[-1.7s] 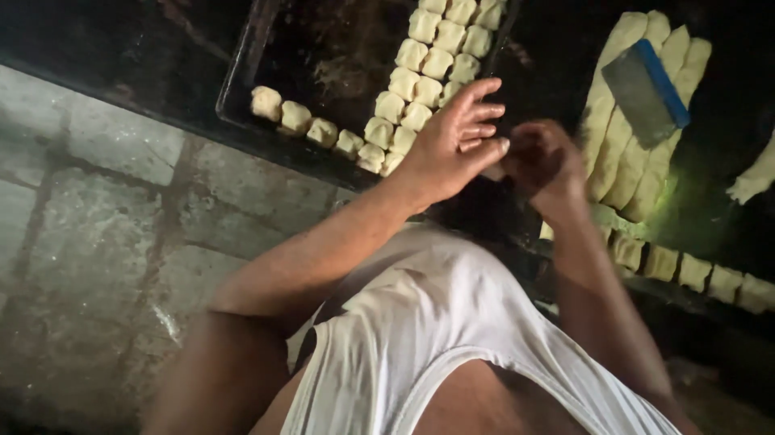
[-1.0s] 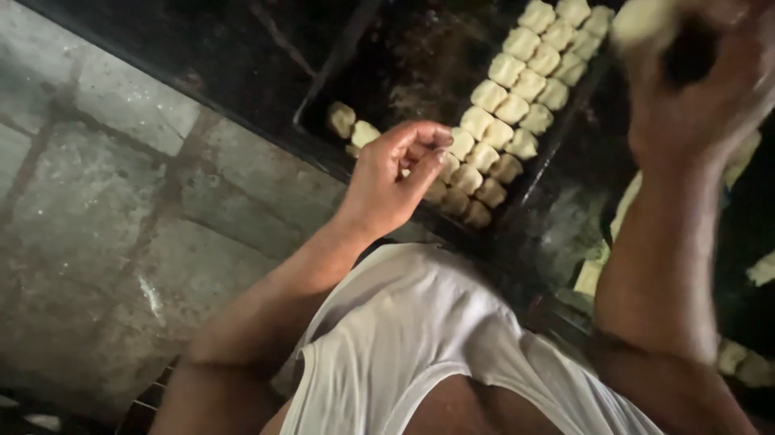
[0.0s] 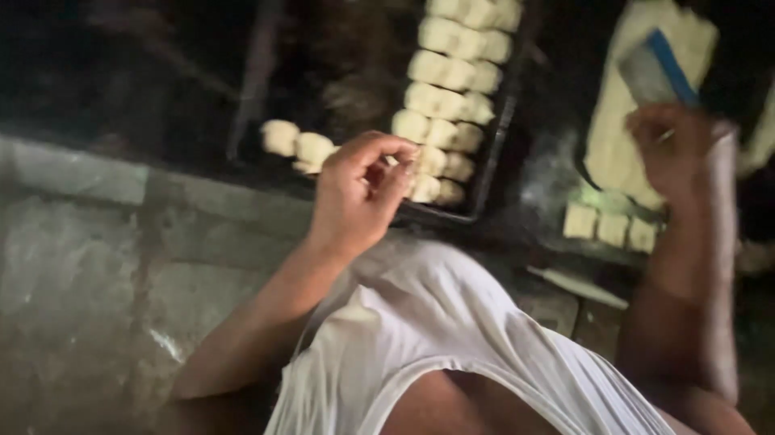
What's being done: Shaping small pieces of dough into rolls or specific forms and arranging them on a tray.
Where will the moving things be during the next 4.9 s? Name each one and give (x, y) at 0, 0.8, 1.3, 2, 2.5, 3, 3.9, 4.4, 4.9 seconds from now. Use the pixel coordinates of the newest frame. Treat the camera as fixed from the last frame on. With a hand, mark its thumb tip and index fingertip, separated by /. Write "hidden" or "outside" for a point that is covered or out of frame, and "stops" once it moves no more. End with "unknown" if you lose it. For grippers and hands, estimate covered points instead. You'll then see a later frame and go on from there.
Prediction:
blue-handled dough scraper: (658, 73) (658, 73) (658, 73) (658, 73) (658, 73) (658, 73) (658, 73) (658, 73) (617, 82)
small dough piece: (581, 221) (522, 195) (522, 191) (545, 208) (597, 231) (564, 205) (508, 225) (540, 180) (535, 171)
left hand: (411, 169)/(413, 156) (517, 201)/(516, 187) (510, 196)/(516, 175) (527, 193)/(542, 193) (563, 229)/(542, 218) (540, 202)/(551, 186) (442, 166)/(445, 135) (497, 189)/(498, 173) (524, 166)/(526, 164)
right hand: (640, 125)/(641, 128) (684, 189)/(678, 187) (599, 214)/(592, 204) (522, 227)/(550, 204) (596, 232)/(596, 207) (537, 223)/(556, 213) (508, 232)/(500, 210) (585, 156)/(581, 154) (595, 91)/(637, 60)

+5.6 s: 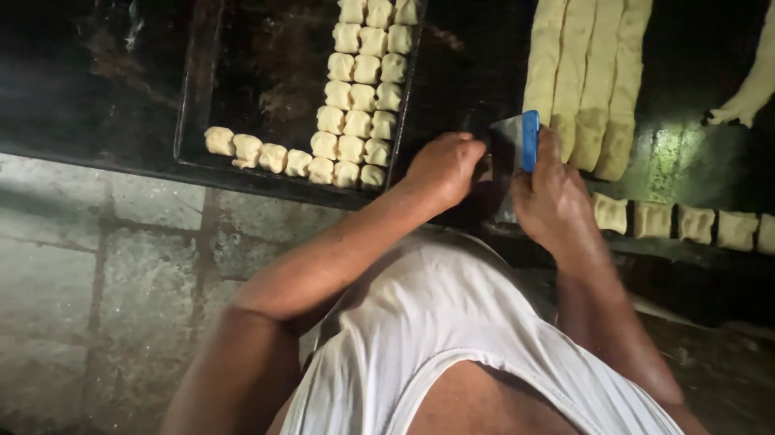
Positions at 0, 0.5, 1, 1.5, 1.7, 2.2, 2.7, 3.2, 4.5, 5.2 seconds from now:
blue-handled dough scraper: (513, 157) (499, 112) (524, 157) (588, 127) (529, 127) (554, 85) stops
small dough piece: hidden hidden (297, 128) (313, 146) (301, 127) stops
small dough piece: (561, 203) (561, 203) (561, 203) (561, 203) (561, 203) (561, 203) (487, 193) (451, 150) (478, 162) (512, 181)
left hand: (469, 162)/(474, 160) (495, 186)/(494, 186) (332, 115)/(337, 109) (355, 139)/(358, 137) (355, 130)/(351, 111) (393, 133)/(392, 107) (472, 194)/(480, 181) (434, 163)/(434, 142) (488, 159)/(504, 153) (508, 195)/(517, 179)
right hand: (522, 174)/(546, 126) (527, 147)/(541, 100) (570, 161)/(588, 131) (631, 149)/(632, 142) (577, 148)/(584, 127) (643, 132)/(650, 110) (506, 187)/(506, 170) (588, 122)/(579, 110) (488, 188)/(502, 163) (529, 167)/(541, 148)

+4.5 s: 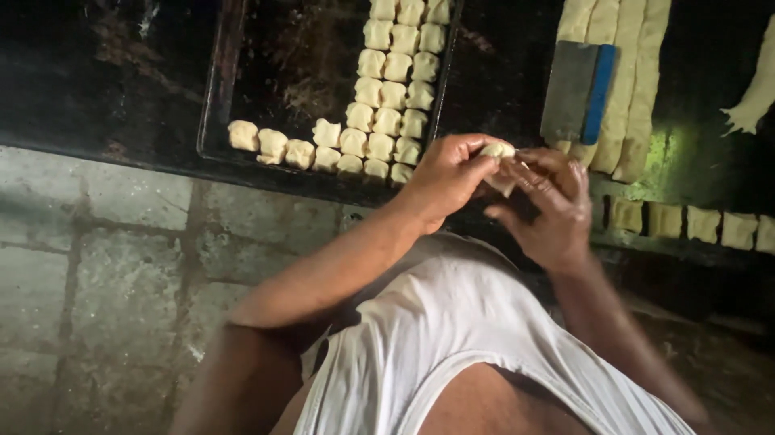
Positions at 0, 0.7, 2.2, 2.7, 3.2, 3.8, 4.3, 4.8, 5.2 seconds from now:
loose dough strip: (758, 91) (758, 91) (758, 91) (758, 91) (758, 91) (758, 91) (706, 109) (738, 96) (738, 96)
small dough piece: (499, 163) (532, 183) (339, 124) (335, 100) (318, 103) stops
small dough piece: (625, 215) (625, 215) (625, 215) (625, 215) (586, 207) (545, 198) (508, 165) (503, 176) (501, 165)
left hand: (499, 161)/(515, 156) (519, 198)/(528, 182) (270, 117)/(250, 86) (364, 106)/(368, 90) (331, 103)/(348, 93) (523, 214)/(529, 199) (486, 177)/(488, 166) (500, 194)/(507, 180) (496, 172)/(512, 169)
right hand: (499, 190)/(515, 166) (540, 170)/(552, 153) (391, 132)/(394, 97) (508, 110)/(503, 97) unknown

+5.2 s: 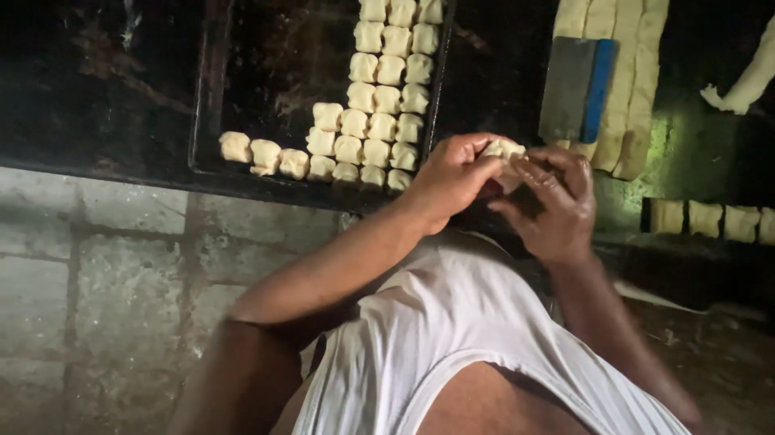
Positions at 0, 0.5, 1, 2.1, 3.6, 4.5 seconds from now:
loose dough strip: (753, 75) (753, 75) (753, 75) (753, 75) (753, 75) (698, 86)
small dough piece: (503, 155) (528, 172) (499, 163) (440, 134) (348, 80) (324, 78)
small dough piece: (667, 216) (667, 216) (667, 216) (667, 216) hidden (523, 166)
left hand: (498, 162)/(514, 158) (516, 189)/(501, 181) (492, 162)/(509, 155) (448, 140)/(448, 135) (339, 67)/(345, 62) (502, 172)/(508, 161)
right hand: (503, 181)/(522, 161) (536, 168)/(533, 149) (486, 201)/(506, 169) (465, 132)/(461, 122) (727, 224)/(726, 216) (683, 111)/(689, 105)

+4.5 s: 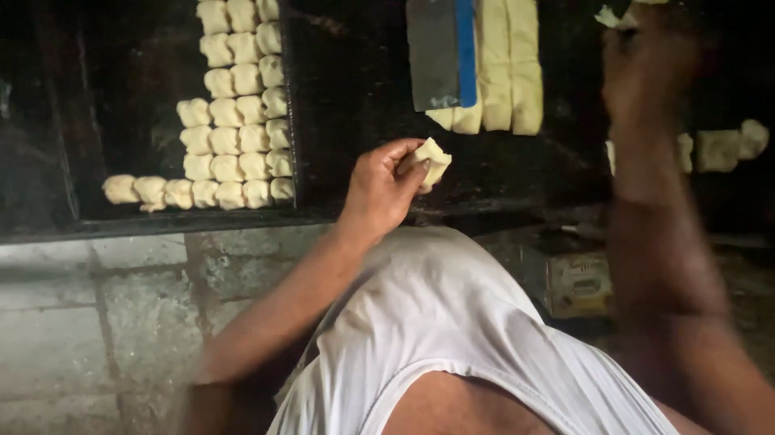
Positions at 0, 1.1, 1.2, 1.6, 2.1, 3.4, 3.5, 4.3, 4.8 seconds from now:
small dough piece: (430, 162) (430, 176) (423, 173) (438, 178) (386, 161) (244, 83) (252, 78) (288, 92) (235, 98)
left hand: (428, 164)/(433, 150) (425, 158)/(435, 152) (421, 165)/(425, 148) (427, 185)/(410, 180) (381, 175)/(360, 164) (220, 143)/(191, 115) (214, 125)/(192, 100) (270, 86)/(278, 85) (410, 144)/(409, 118)
right hand: (623, 39)/(627, 31) (443, 192)/(449, 175) (449, 186)/(447, 177) (488, 161)/(483, 153) (415, 161)/(409, 138) (257, 59)/(256, 51) (274, 49)/(269, 40) unknown

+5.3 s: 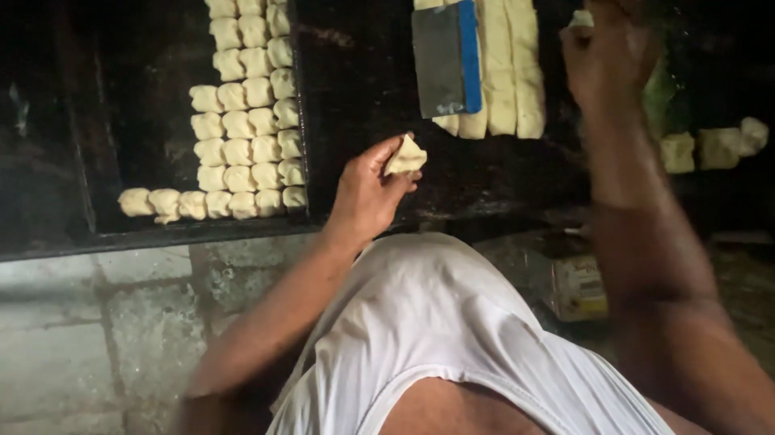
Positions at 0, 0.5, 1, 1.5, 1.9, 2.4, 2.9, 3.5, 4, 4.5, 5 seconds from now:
loose dough strip: (584, 18) (552, 15) stops
small dough piece: (406, 157) (380, 158) (387, 179) (368, 190) (370, 188) (301, 177) (190, 79) (223, 58) (151, 83) stops
small dough piece: (677, 152) (677, 152) (677, 152) (677, 152) (677, 152) (677, 152) (677, 152) (677, 152) (677, 152) (498, 200) (391, 180)
left hand: (412, 170)/(413, 141) (394, 165)/(396, 140) (420, 190)/(417, 178) (379, 172)/(381, 155) (387, 199)/(374, 169) (350, 170)/(359, 154) (223, 155)/(191, 121) (243, 37)/(228, 23) (194, 50)/(198, 52) (440, 194)/(441, 159) (390, 164)/(400, 162)
right hand: (578, 28)/(585, 8) (542, 147)/(532, 139) (415, 157)/(419, 148) (419, 186)/(419, 176) (412, 159)/(418, 147) (353, 173)/(339, 160) (238, 55)/(242, 39) (379, 23)/(371, 11) (752, 146)/(748, 127) (530, 201)/(532, 164) (413, 194)/(410, 173)

